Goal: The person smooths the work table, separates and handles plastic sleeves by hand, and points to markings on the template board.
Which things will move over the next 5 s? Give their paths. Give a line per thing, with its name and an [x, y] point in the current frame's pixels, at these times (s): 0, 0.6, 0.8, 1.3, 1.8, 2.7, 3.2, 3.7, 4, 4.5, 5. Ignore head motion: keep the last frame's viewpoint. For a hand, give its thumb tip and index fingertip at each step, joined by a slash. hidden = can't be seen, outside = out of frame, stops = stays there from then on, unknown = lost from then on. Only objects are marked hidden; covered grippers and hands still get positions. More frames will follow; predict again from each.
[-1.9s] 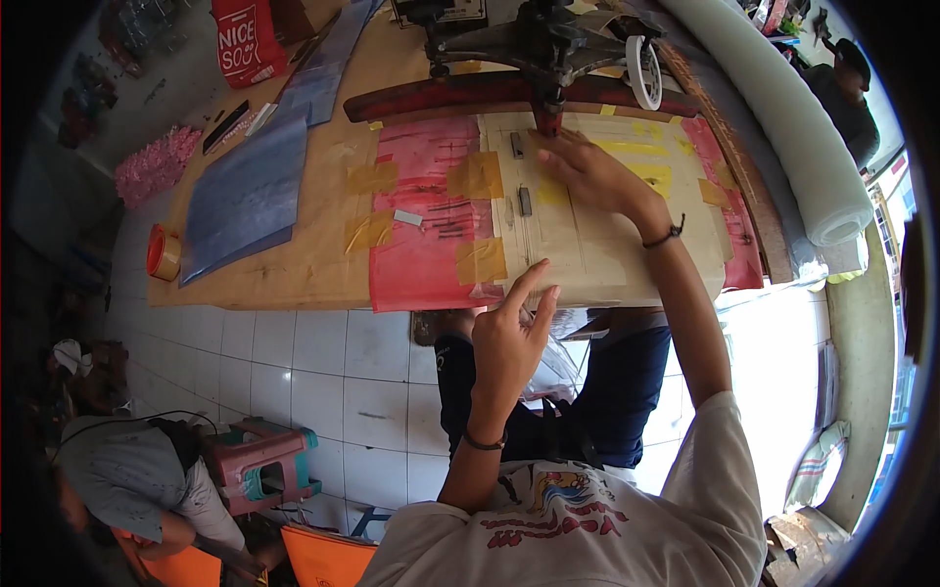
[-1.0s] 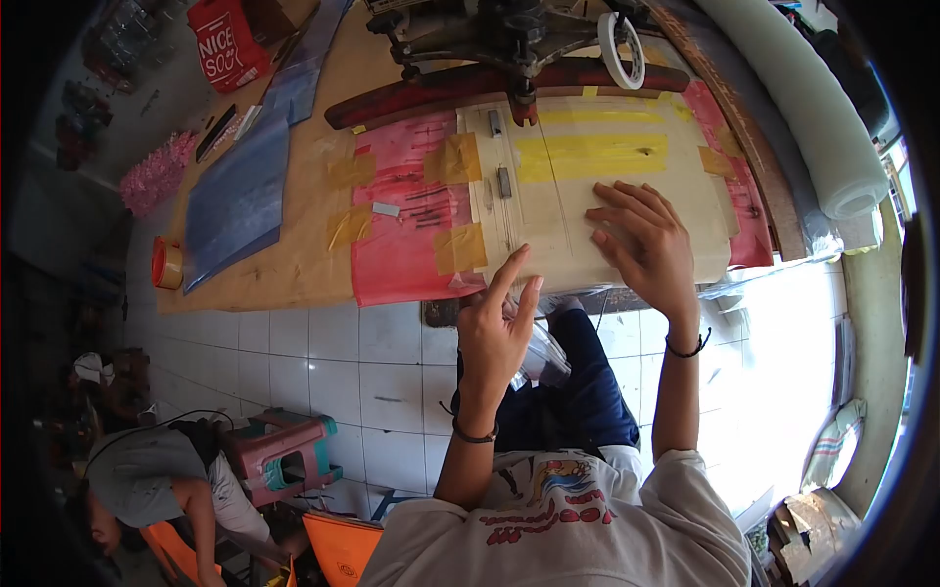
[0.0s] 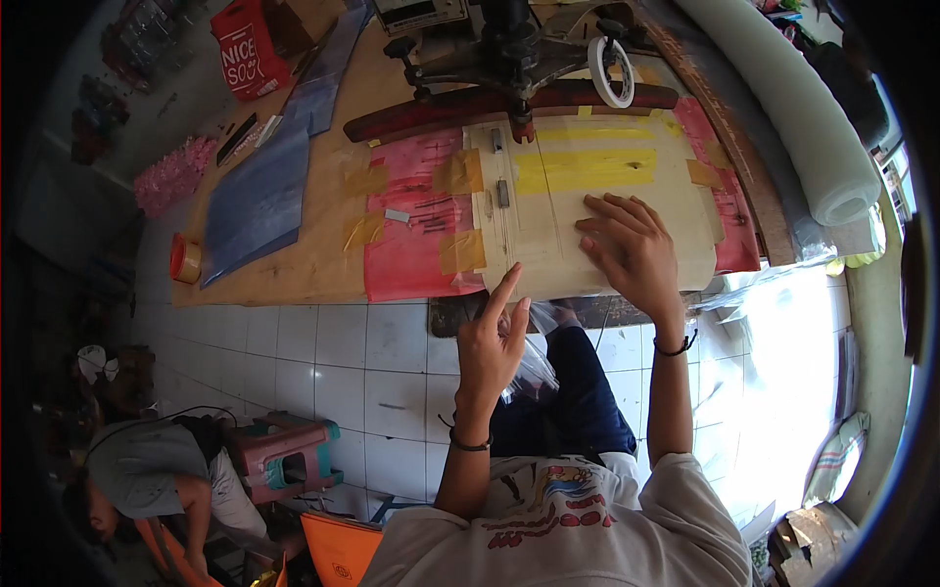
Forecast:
left hand: [526, 303]/[515, 265] [534, 303]/[524, 257] [535, 300]/[523, 253] [540, 294]/[524, 252] [540, 293]/[525, 253] [547, 296]/[539, 263] [547, 291]/[539, 267] [549, 291]/[539, 264] [546, 285]/[530, 248] [537, 282]/[518, 240] [532, 280]/[512, 238]
right hand: [589, 240]/[589, 226] [589, 240]/[589, 226] [590, 239]/[589, 226] [587, 242]/[586, 229] [529, 167]/[527, 133] [557, 170]/[556, 145] [532, 201]/[531, 166] [573, 225]/[584, 182] [564, 224]/[567, 182] [542, 167]/[539, 134] [510, 145]/[509, 126]

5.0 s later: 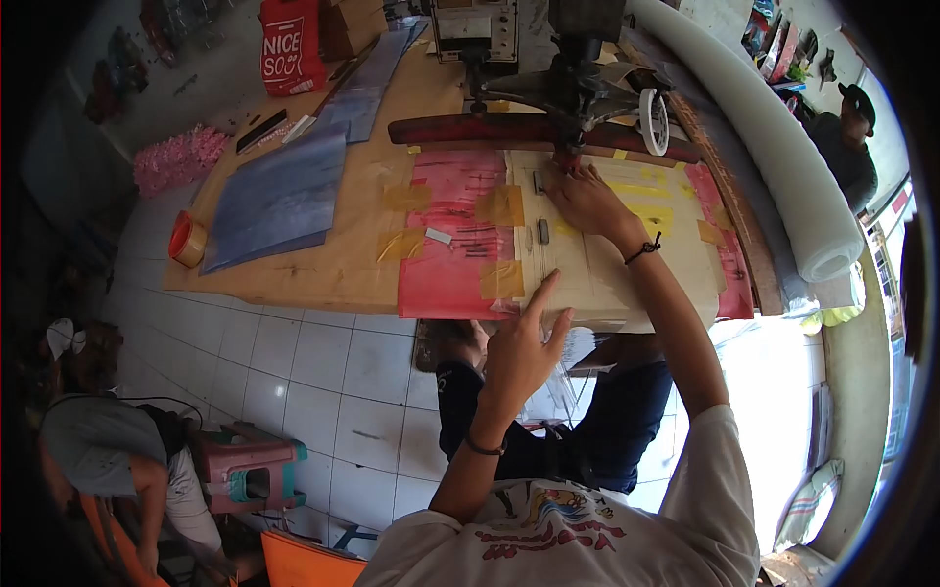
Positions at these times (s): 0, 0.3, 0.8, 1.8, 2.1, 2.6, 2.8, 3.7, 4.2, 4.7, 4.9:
right hand: [550, 187]/[548, 171] [551, 186]/[546, 167] [560, 188]/[537, 156] [565, 189]/[568, 167] [566, 196]/[571, 171] [614, 252]/[614, 226] stops

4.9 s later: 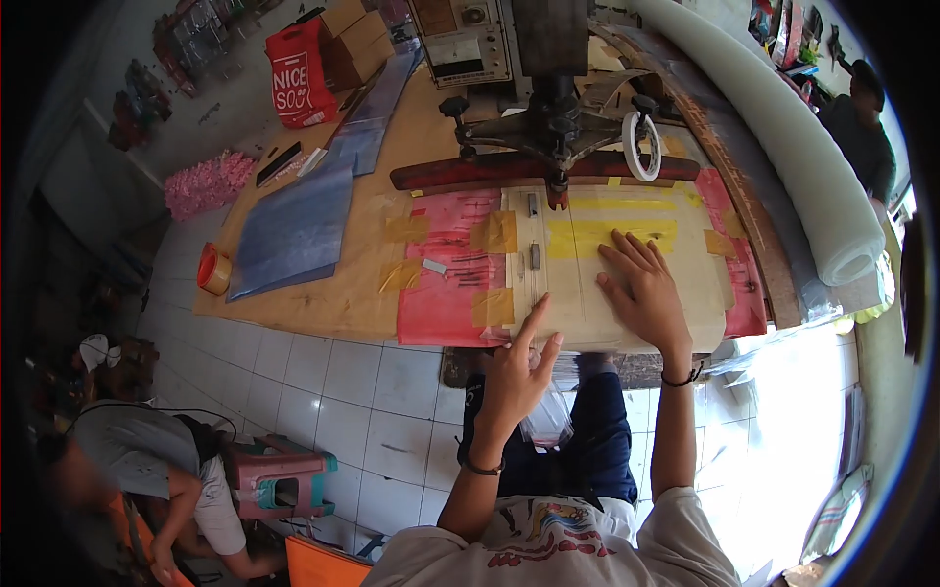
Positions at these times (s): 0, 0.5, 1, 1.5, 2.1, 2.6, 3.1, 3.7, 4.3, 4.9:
clear plastic sleeve: [582, 277] [584, 282] [582, 282] [583, 286] [580, 282] [580, 286] [583, 285] [585, 287] [583, 305] [592, 295]
left hand: [560, 339]/[545, 301] [561, 351]/[549, 309] [556, 350]/[543, 309] [561, 351]/[544, 307] [559, 352]/[544, 311] [559, 352]/[544, 310] [560, 351]/[545, 311] [562, 352]/[548, 310] [549, 365]/[534, 320] [560, 358]/[538, 316]
right hand: [607, 278]/[609, 249] [619, 273]/[614, 263] [791, 394]/[771, 378] [758, 251]/[752, 234] [746, 305]/[733, 285] [748, 555]/[720, 560] [558, 320]/[562, 279] [576, 279]/[575, 246] [573, 326]/[579, 280] [588, 271]/[594, 250]

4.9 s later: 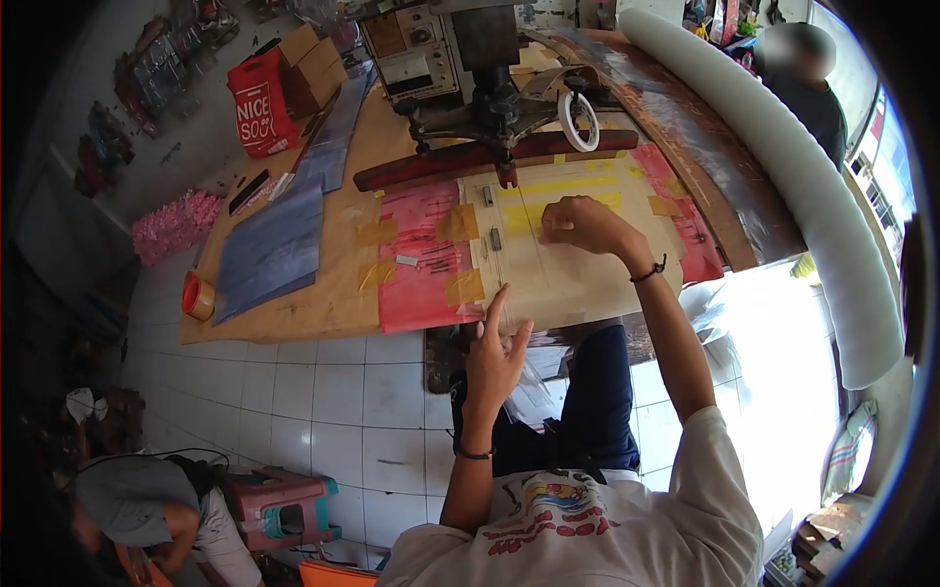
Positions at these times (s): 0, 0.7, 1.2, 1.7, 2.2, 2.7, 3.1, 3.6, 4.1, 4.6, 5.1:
clear plastic sleeve: hidden hidden hidden hidden hidden hidden [559, 398] [570, 362] [532, 344] [533, 310] [545, 313]
left hand: [531, 323]/[505, 289] [700, 418]/[706, 398] [591, 261]/[577, 238] [594, 279]/[566, 263] [594, 259]/[575, 247] [599, 286]/[587, 270] [580, 373]/[559, 346] [574, 377]/[567, 339] [506, 324]/[536, 309] [516, 334]/[507, 294] [521, 311]/[522, 301]

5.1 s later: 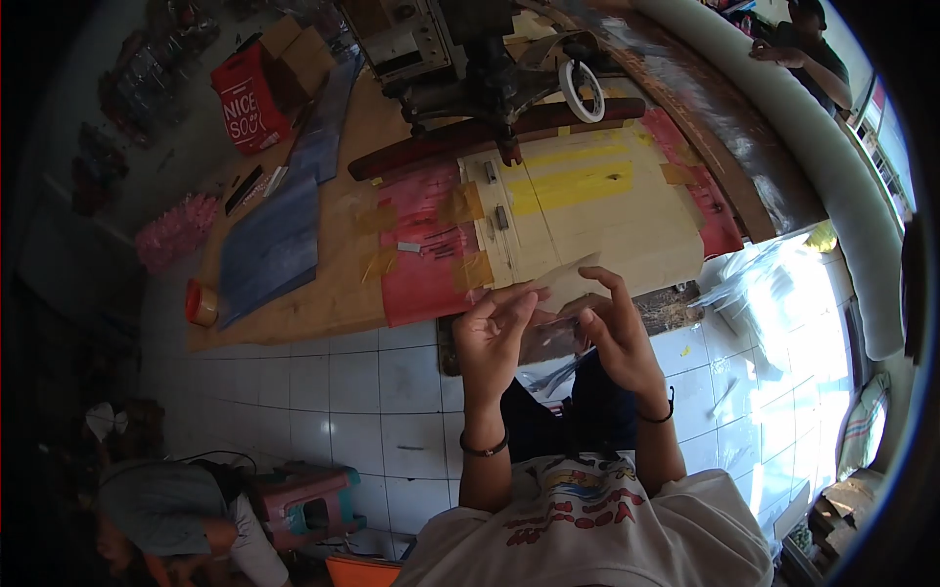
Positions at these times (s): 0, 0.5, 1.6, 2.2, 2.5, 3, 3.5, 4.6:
clear plastic sleeve: [560, 298] [564, 313] [554, 242] [553, 237] [550, 236] [548, 240] [550, 236] [546, 232]
left hand: [534, 297]/[535, 286] [505, 282]/[538, 318] [554, 319]/[540, 272] [556, 289]/[535, 249] [557, 282]/[533, 244] [563, 299]/[541, 256] [570, 305]/[549, 258] [562, 292]/[535, 252]
right hand: [578, 317]/[577, 276] [604, 295]/[602, 282] [554, 197]/[556, 175] [518, 202]/[510, 170] [510, 212]/[505, 179] [518, 209]/[511, 176] [526, 201]/[524, 164] [506, 176]/[495, 157]

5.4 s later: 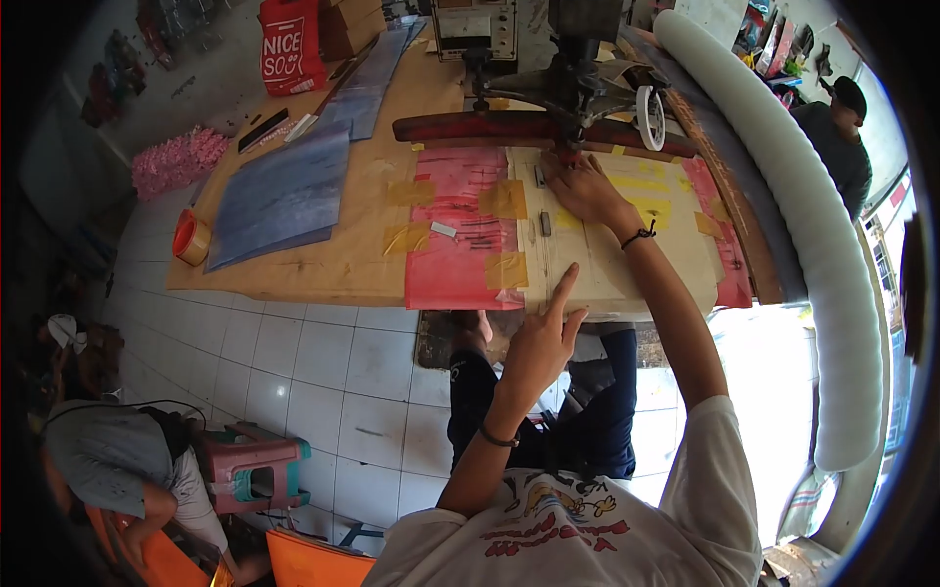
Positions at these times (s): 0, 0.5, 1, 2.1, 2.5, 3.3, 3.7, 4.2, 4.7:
clear plastic sleeve: [589, 247] [588, 248] [592, 250] [589, 256] [588, 266] [591, 258] [590, 257] [591, 256] [593, 270]
left hand: [583, 313]/[568, 268] [583, 314]/[567, 264] [584, 314]/[569, 264] [574, 333]/[568, 279] [566, 349]/[560, 302] [557, 331]/[548, 285] [557, 328]/[551, 286] [556, 331]/[551, 285] [552, 351]/[548, 307]
right hand: [551, 177]/[545, 155] [559, 188]/[555, 166] [607, 252]/[603, 221] [609, 248]/[604, 221] [616, 279]/[620, 253] [616, 283]/[621, 252] [618, 282]/[621, 252] [618, 281]/[621, 252] [630, 275]/[629, 262]

